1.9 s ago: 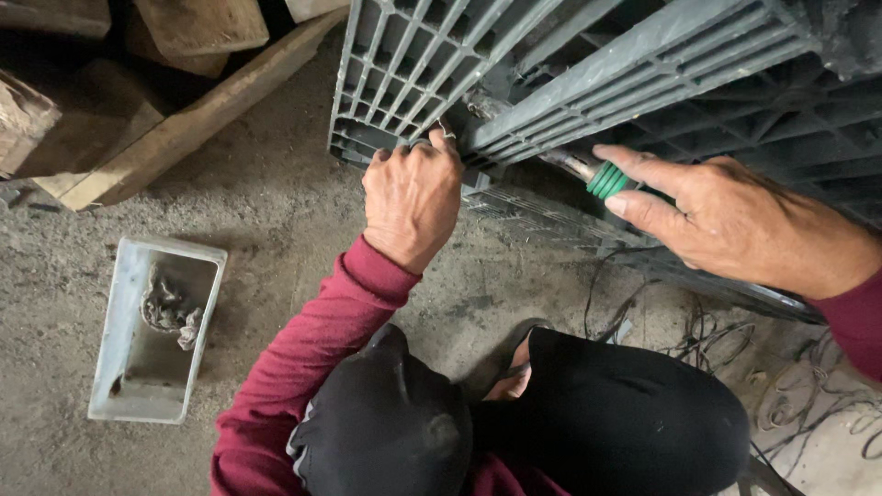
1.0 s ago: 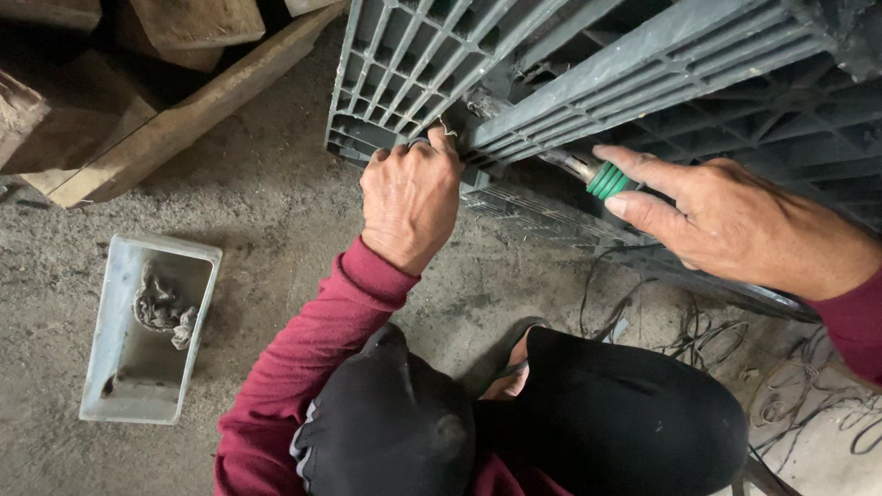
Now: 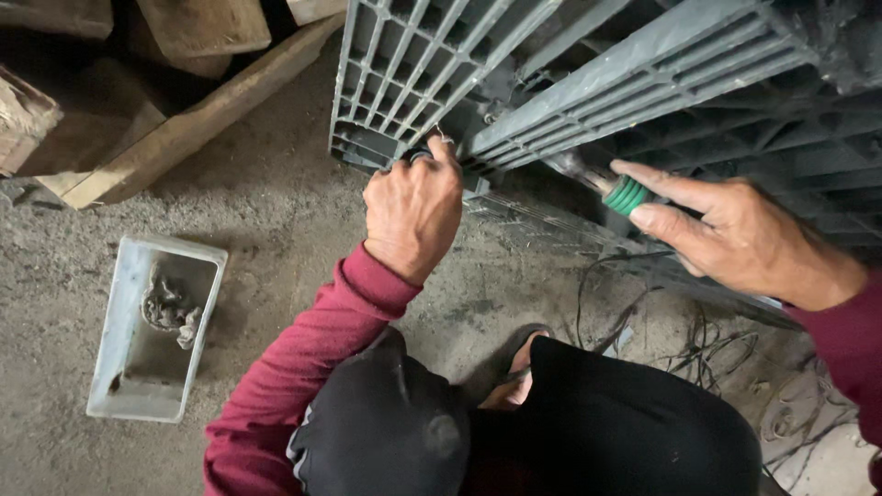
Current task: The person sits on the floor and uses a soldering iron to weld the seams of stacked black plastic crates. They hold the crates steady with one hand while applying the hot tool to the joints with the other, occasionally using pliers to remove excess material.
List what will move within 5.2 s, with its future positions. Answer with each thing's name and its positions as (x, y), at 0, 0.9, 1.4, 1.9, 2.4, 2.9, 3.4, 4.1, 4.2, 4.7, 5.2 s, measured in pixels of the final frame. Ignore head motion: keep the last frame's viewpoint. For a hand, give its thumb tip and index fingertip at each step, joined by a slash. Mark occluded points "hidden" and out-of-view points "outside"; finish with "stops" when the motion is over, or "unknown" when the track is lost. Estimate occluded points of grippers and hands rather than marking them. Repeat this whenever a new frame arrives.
left hand: (436, 176)/(428, 137) (441, 172)/(437, 159) (442, 169)/(438, 147) (445, 166)/(438, 153) (444, 169)/(440, 154) (445, 166)/(438, 152) (452, 163)/(439, 154) (440, 166)/(435, 160) (440, 166)/(435, 160) (449, 165)/(434, 166) (451, 169)/(436, 170)
right hand: (636, 220)/(619, 170) (617, 222)/(605, 165) (619, 217)/(607, 171) (621, 216)/(611, 173) (620, 215)/(611, 173) (626, 215)/(616, 173) (639, 211)/(625, 167) (652, 224)/(627, 178) (644, 219)/(619, 173) stops

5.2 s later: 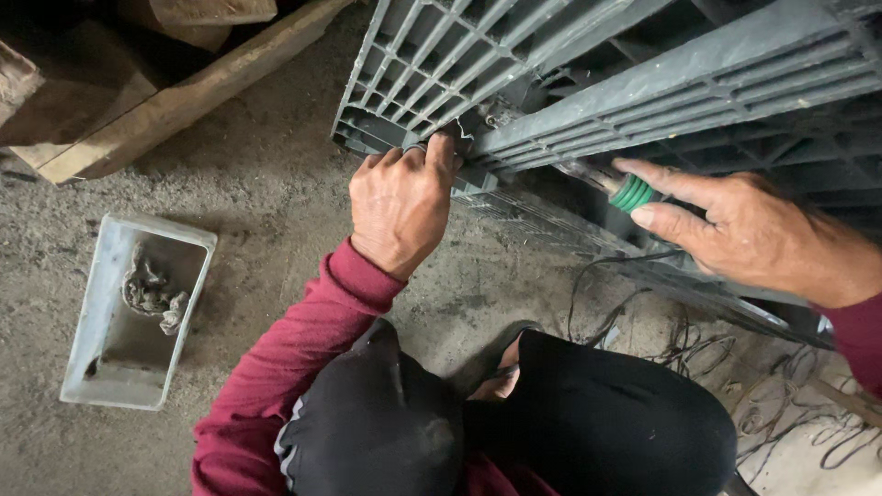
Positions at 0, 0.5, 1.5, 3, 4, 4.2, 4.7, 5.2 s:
soldering iron with green handle: (613, 185) (616, 181) (618, 182) (492, 285) (356, 300) (358, 296) (401, 303) (437, 296)
left hand: (453, 159)/(437, 159) (448, 155)/(436, 154) (449, 154)/(439, 153) (500, 349)/(508, 322) (364, 370)/(370, 363) (363, 359)/(355, 364) (443, 356)/(403, 375) (479, 324)/(468, 350)
right hand: (639, 221)/(623, 172) (641, 219)/(627, 169) (644, 219)/(624, 172) (500, 322)/(513, 285) (473, 299)/(467, 264) (520, 233)/(528, 209) (498, 206)/(511, 175) (503, 204)/(513, 179)

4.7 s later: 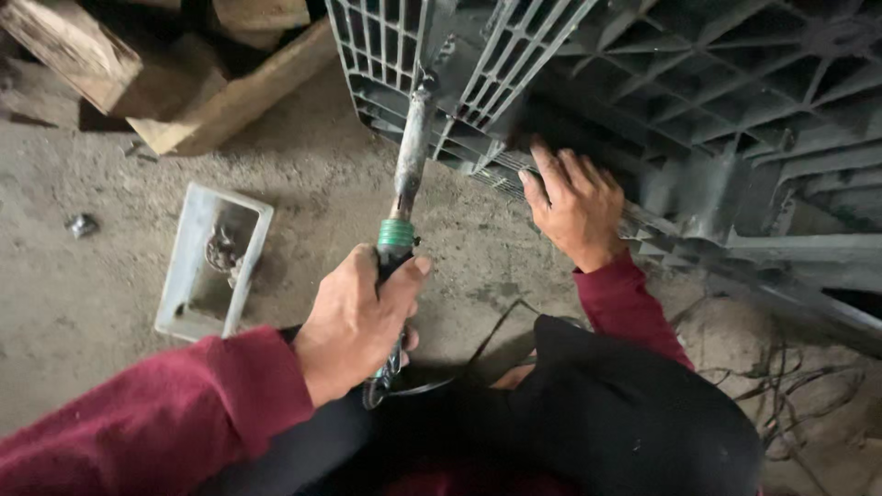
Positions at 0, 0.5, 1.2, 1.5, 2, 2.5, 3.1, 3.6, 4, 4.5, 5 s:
soldering iron with green handle: (401, 212) (436, 217) (446, 216) (450, 213) (430, 211) (418, 232) (432, 191) (437, 199) (494, 219) (529, 235) (584, 204)
left hand: (429, 262)/(399, 284) (471, 246)/(465, 279) (480, 246)/(481, 279) (482, 241)/(483, 277) (456, 249)/(451, 276) (422, 286)/(430, 305) (445, 211)/(447, 242) (464, 251)/(442, 267) (510, 312)/(486, 282) (501, 339)/(477, 325) (501, 348)/(487, 332)
right hand: (525, 172)/(537, 140) (528, 168)/(537, 143) (521, 170)/(535, 160) (523, 167)/(539, 157) (523, 165)/(541, 158) (523, 168)/(544, 160) (524, 174)/(537, 160) (523, 213)/(521, 175) (489, 252)/(474, 235) (503, 268)/(537, 251) (573, 229)/(610, 205)

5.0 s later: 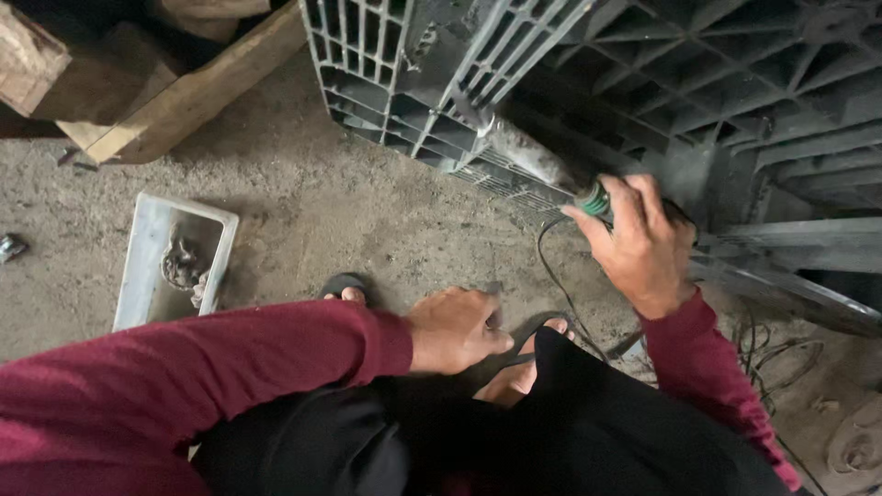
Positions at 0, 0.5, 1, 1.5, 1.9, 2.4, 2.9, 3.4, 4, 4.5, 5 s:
soldering iron with green handle: (576, 189) (594, 217) (565, 284) (591, 329) (759, 374) (765, 393) (766, 385) (780, 380) (799, 376) (809, 344) (808, 316)
left hand: (506, 345)/(489, 329) (504, 346)/(490, 322) (490, 371)/(477, 332) (558, 374)/(557, 338) (765, 430)/(761, 351) (744, 401)/(772, 385) (727, 400)/(731, 378) (740, 397)/(739, 383) (766, 389)/(760, 378) (781, 375)/(768, 357) (794, 342)/(784, 332)
right hand: (567, 215)/(603, 187) (588, 245)/(609, 224) (580, 320)/(558, 288) (594, 363)/(599, 342) (723, 369)/(710, 341) (740, 387)/(756, 381) (744, 410)/(752, 392) (754, 413)/(767, 397) (766, 407)/(770, 388) outside outside

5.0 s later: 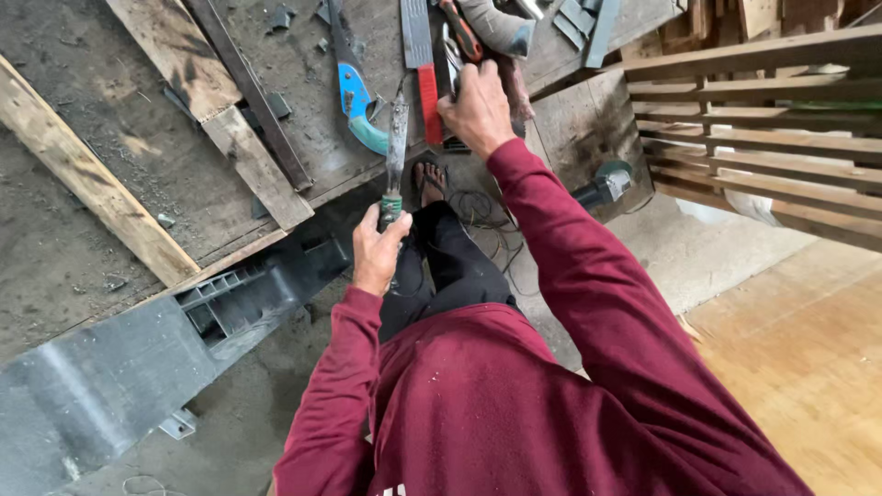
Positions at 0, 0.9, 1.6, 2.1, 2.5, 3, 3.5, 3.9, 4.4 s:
soldering iron with green handle: (393, 190) (417, 196) (433, 223) (441, 233) (444, 237) (450, 245) (445, 244) (450, 247) (454, 250)
metal pliers: (455, 66) (530, 159) (577, 201) (576, 196) (583, 200) (595, 215) (582, 213) (576, 206) (578, 207)
left hand: (408, 215)/(404, 212) (423, 217)/(405, 218) (430, 241)/(416, 234) (436, 251)/(422, 243) (434, 254)/(424, 244) (436, 266)/(427, 248) (437, 260)/(429, 249) (442, 264)/(433, 252) (444, 268)/(436, 257)
right hand: (447, 100)/(467, 84) (548, 182)/(529, 184) (599, 208)/(578, 224) (600, 204)/(591, 223) (600, 194)/(606, 228) (603, 224)/(631, 237) (609, 223)/(601, 241) (602, 208)/(604, 235) (599, 203)/(623, 235)

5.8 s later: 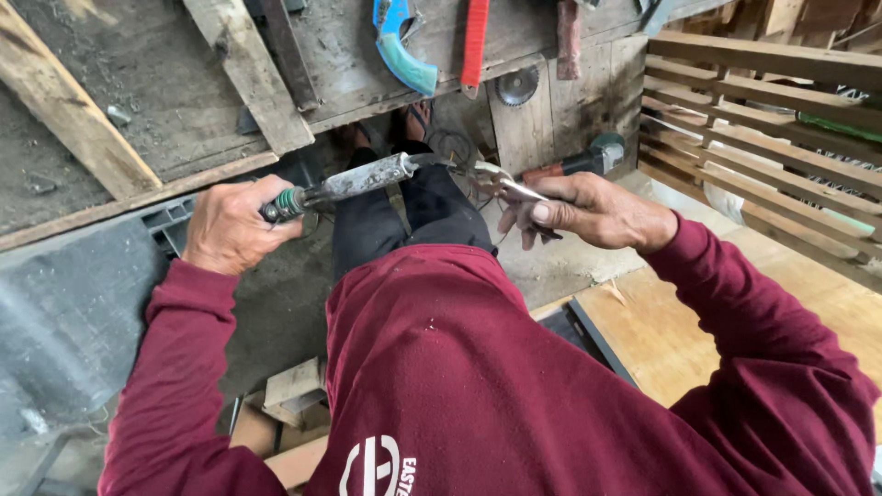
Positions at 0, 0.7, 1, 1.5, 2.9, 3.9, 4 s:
soldering iron with green handle: (313, 196) (295, 199) (300, 202) (286, 208) (420, 357) outside outside
metal pliers: (510, 189) (498, 185) (510, 191) (522, 176) (462, 488) stops
left hand: (300, 217)/(288, 202) (279, 218)/(269, 202) (282, 222)/(273, 203) (273, 224)/(261, 211) (438, 353)/(409, 360) outside outside
right hand: (532, 216)/(505, 225) (519, 194)/(521, 232) (523, 191)/(542, 227) (541, 191)/(531, 207) (461, 366)/(408, 386) outside (400, 492)/outside

